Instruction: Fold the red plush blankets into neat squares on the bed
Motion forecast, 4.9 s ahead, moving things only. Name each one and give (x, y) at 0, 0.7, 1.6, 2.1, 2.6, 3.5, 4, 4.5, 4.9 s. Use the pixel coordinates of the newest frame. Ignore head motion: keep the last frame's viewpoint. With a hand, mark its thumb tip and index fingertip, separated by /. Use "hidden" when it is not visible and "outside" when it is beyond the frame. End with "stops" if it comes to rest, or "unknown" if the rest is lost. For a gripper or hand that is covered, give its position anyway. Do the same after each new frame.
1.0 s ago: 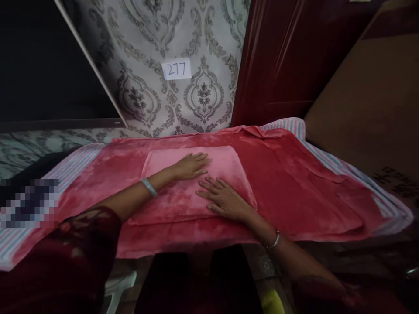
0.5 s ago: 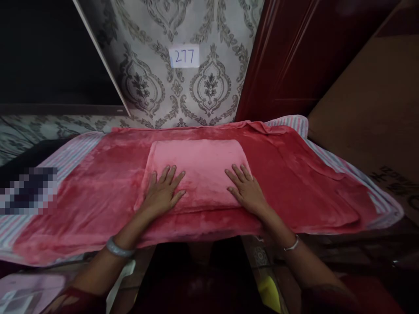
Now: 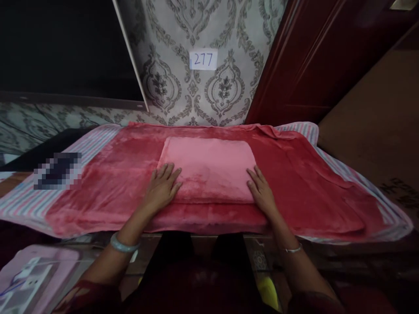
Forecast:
left hand: (180, 182)/(180, 170) (162, 173)/(153, 166) (159, 179)/(158, 168) (158, 169)/(151, 157) (192, 180)/(187, 163) (193, 180)/(187, 163) unknown
right hand: (247, 181)/(246, 170) (254, 177)/(259, 168) (253, 182)/(255, 171) (251, 177)/(255, 164) (214, 176)/(214, 162) (215, 176)/(215, 162) stops

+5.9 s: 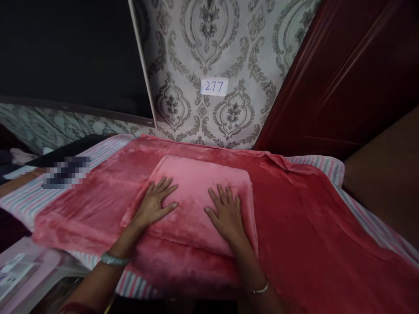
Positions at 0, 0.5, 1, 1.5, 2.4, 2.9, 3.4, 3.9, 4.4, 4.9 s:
folded pink plush blanket: (198, 199) (198, 199) (198, 199) (196, 198) (191, 215) (189, 212) stops
left hand: (175, 203)/(177, 186) (177, 201)/(178, 185) (178, 201)/(179, 184) (146, 194)/(150, 189) (135, 216)/(145, 195) (178, 241)/(189, 221) (182, 262)/(192, 244) (182, 264)/(192, 243) (164, 256)/(172, 235) (171, 265)/(173, 239)
right hand: (206, 208)/(209, 191) (206, 205)/(210, 189) (215, 211)/(218, 195) (250, 220)/(254, 212) (245, 250)/(254, 226) (197, 210)/(192, 193) (198, 187)/(200, 174) (201, 185)/(202, 173) (157, 210)/(155, 192) (173, 182)/(176, 170)

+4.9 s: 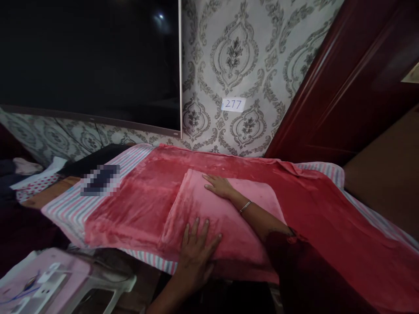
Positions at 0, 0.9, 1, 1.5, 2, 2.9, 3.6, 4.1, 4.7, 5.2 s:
left hand: (215, 261)/(220, 235) (200, 257)/(201, 229) (202, 258)/(201, 229) (204, 258)/(200, 229) (193, 244)/(201, 225) (264, 204)/(270, 196) (265, 196)/(267, 187) (266, 199)/(269, 195) (244, 194)/(247, 184) (244, 193)/(247, 183)
right hand: (203, 186)/(202, 176) (185, 212)/(180, 197) (185, 203)/(181, 189) (185, 184)/(185, 176) (204, 192)/(201, 178) (247, 234)/(242, 213) (247, 236)/(242, 213) (248, 234)/(243, 213) (233, 243)/(225, 221) (232, 242)/(224, 220)

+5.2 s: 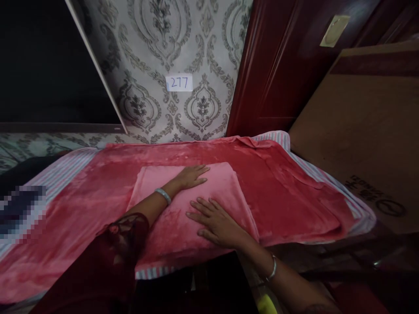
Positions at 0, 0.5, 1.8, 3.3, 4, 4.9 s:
left hand: (207, 180)/(209, 168) (197, 199)/(205, 191) (178, 186)/(182, 176) (162, 195)/(165, 181) (150, 231)/(153, 210) (133, 219)/(131, 204)
right hand: (196, 234)/(186, 215) (177, 243)/(167, 222) (172, 246)/(163, 221) (168, 237)/(159, 226) (230, 212)/(225, 199) (242, 208)/(242, 191)

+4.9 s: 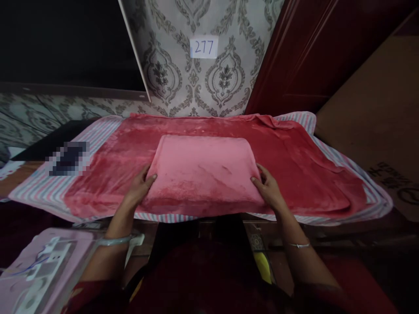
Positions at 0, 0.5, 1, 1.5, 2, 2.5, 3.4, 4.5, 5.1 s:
left hand: (157, 172)/(153, 163) (192, 180)/(188, 163) (193, 183)/(189, 167) (194, 181)/(190, 165) (201, 193)/(209, 177) (177, 166)/(178, 154) (186, 178)/(183, 162) (180, 146)/(176, 138) (197, 149)/(199, 142)
right hand: (252, 177)/(253, 163) (197, 185)/(188, 171) (239, 168)/(239, 158) (236, 170)/(231, 160) (199, 209)/(188, 197) (199, 210)/(185, 195) (228, 154)/(231, 145) (196, 179)/(190, 167) (202, 152)/(199, 144)

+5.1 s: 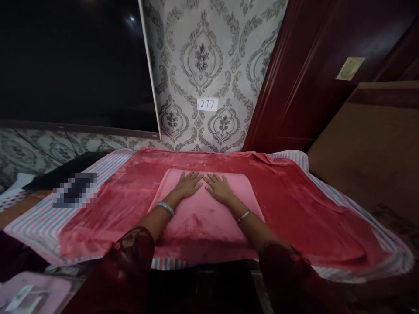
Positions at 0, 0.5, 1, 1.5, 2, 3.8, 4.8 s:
left hand: (201, 183)/(203, 176) (189, 177)/(185, 172) (173, 180)/(168, 173) (198, 219)/(198, 202) (162, 223)/(161, 207) unknown
right hand: (206, 186)/(203, 178) (231, 179)/(230, 177) (237, 185)/(241, 177) (210, 220)/(209, 204) (254, 222)/(252, 208) (265, 237)/(271, 216) (269, 240)/(260, 219)

